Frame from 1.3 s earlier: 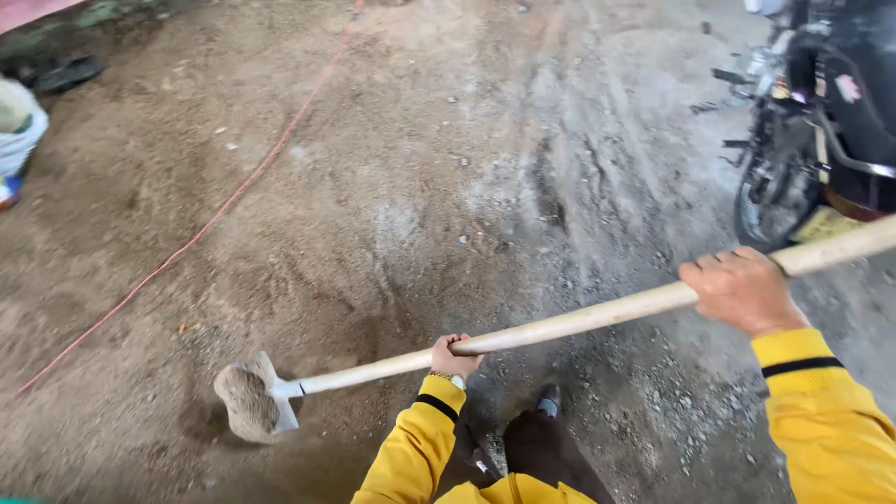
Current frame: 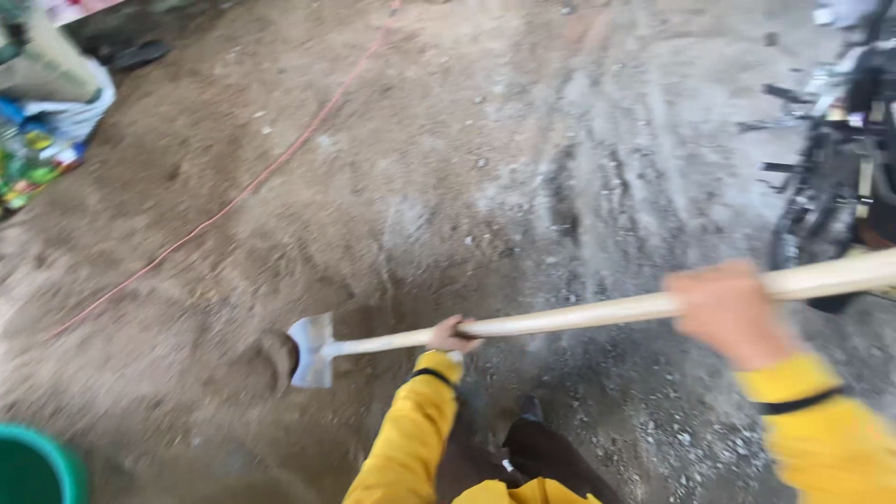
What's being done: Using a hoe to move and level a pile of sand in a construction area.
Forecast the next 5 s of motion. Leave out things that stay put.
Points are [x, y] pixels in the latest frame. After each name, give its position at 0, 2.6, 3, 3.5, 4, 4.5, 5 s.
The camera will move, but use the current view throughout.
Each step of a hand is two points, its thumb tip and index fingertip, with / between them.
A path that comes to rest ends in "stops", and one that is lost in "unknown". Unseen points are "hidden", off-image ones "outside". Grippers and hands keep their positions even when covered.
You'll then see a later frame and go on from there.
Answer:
long wooden-handled metal shovel: [497, 328] [508, 371] [358, 347] [423, 333] [579, 353] [498, 376] [447, 365]
left hand: [474, 322]/[458, 307] [486, 354]/[483, 350] [327, 337]/[326, 334] [416, 338]/[394, 318] [552, 332]/[552, 339] [460, 356]/[462, 358] [441, 374]/[429, 349]
right hand: [685, 307]/[685, 298] [737, 400]/[737, 378] [550, 321]/[558, 319] [638, 321]/[637, 310] unknown

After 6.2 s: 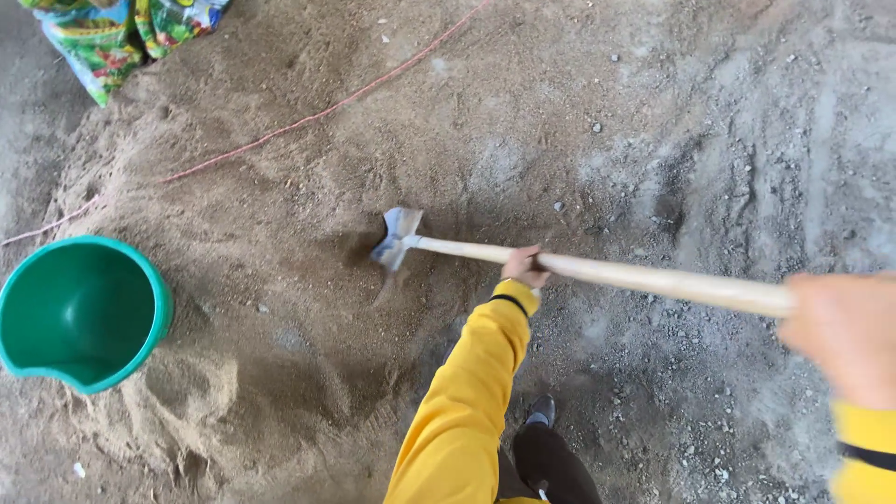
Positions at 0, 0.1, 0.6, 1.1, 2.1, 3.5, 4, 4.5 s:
long wooden-handled metal shovel: [563, 266] [536, 275] [547, 284] [405, 235] [617, 325] [440, 272] [673, 398] [673, 389]
left hand: [534, 251]/[535, 254] [504, 259]/[510, 255] [524, 269]/[525, 267] [369, 224]/[366, 222] [599, 319]/[596, 306] [411, 261]/[409, 254] [651, 366]/[650, 370] [656, 359]/[652, 361]
right hand: [803, 325]/[794, 309] [731, 320]/[733, 326] [799, 320]/[813, 330] [567, 220]/[590, 229] outside [629, 314]/[631, 301] unknown

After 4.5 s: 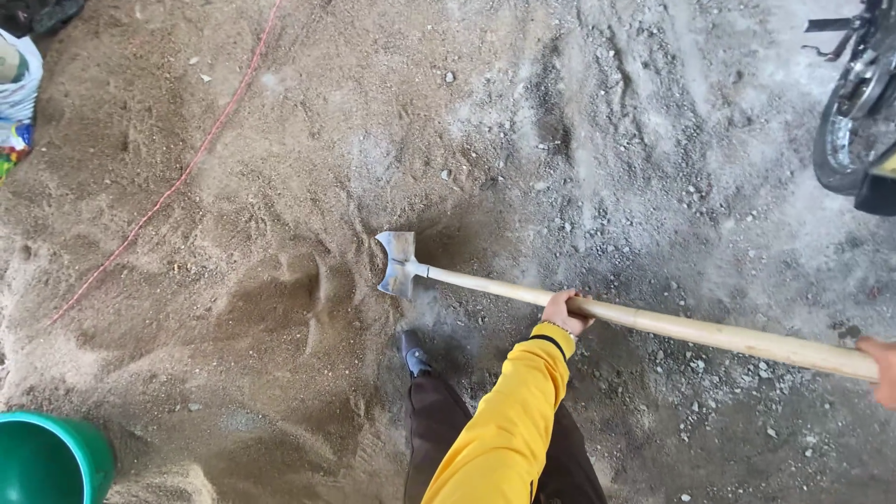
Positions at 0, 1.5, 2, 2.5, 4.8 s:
long wooden-handled metal shovel: [602, 311] [316, 283] [652, 317] [573, 308] [558, 217]
left hand: [571, 291]/[570, 293] [265, 272]/[269, 285] [620, 290]/[617, 298] [547, 287]/[549, 289] [530, 200]/[531, 202]
right hand: [852, 363]/[837, 338] [497, 248]/[485, 240] unknown

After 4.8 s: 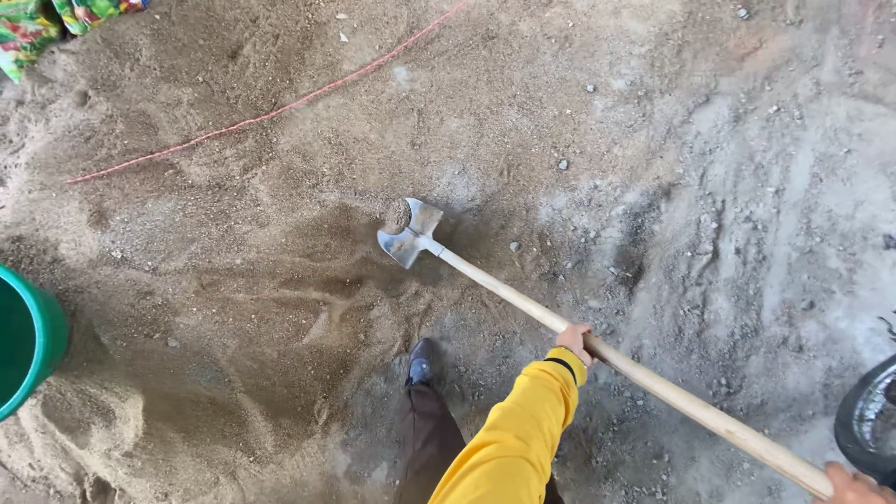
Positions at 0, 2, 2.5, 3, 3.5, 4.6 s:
long wooden-handled metal shovel: [605, 351] outside [544, 498] [459, 441] [327, 450] [394, 417]
left hand: [586, 322]/[586, 323] [600, 481]/[598, 483] [519, 464]/[519, 461] [428, 411]/[430, 411] [291, 385]/[291, 397] [346, 383]/[364, 380]

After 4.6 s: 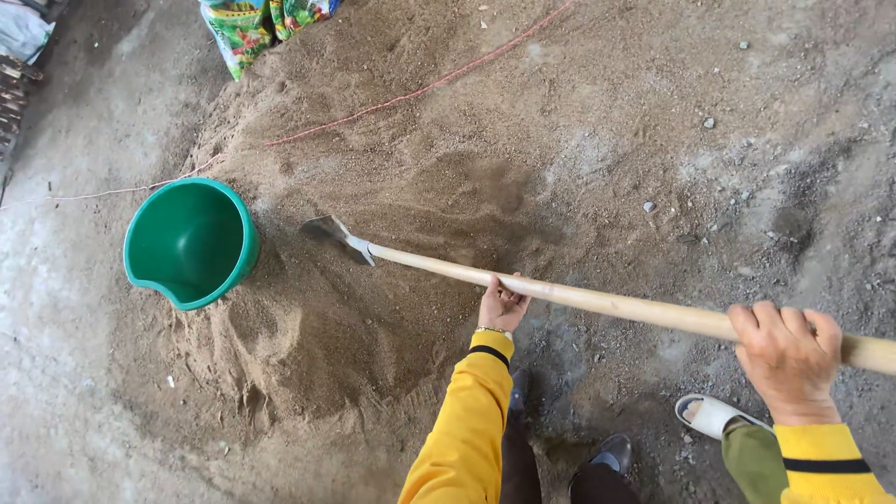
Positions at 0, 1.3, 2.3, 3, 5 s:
long wooden-handled metal shovel: [543, 290] [531, 281] [557, 289] [537, 277] [490, 188]
left hand: [490, 277]/[506, 278] [496, 292]/[505, 294] [519, 270]/[534, 269] [492, 252]/[517, 253] unknown
right hand: [763, 307]/[751, 311] [765, 301]/[749, 294] [719, 300]/[710, 300] [690, 290]/[683, 286] [649, 151]/[608, 130]

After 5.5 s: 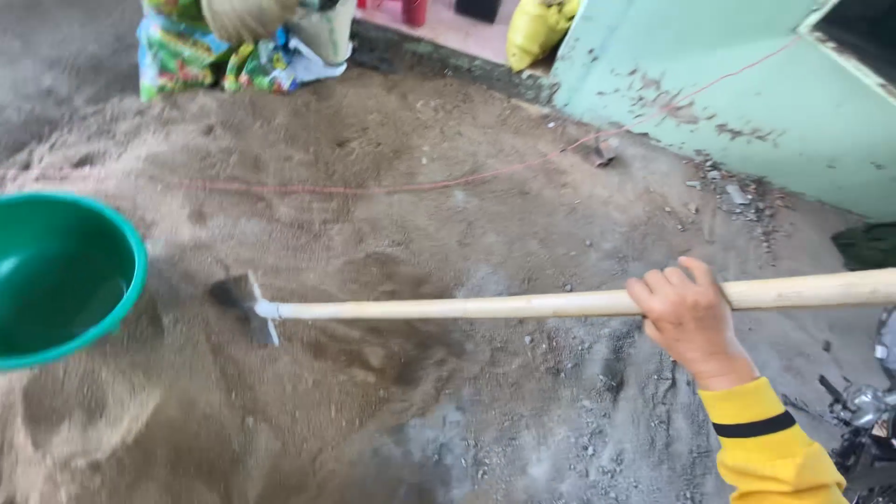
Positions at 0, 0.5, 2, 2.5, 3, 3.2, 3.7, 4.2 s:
long wooden-handled metal shovel: [518, 307] [490, 308] [454, 304] [459, 301] [457, 282] [461, 276] [490, 276] [507, 278]
right hand: [660, 298]/[646, 288] [664, 305]/[649, 288] [652, 289]/[640, 278] [653, 276]/[641, 270] [637, 241]/[627, 238] [630, 228]/[626, 229] [636, 235]/[636, 235] [646, 249]/[643, 241]

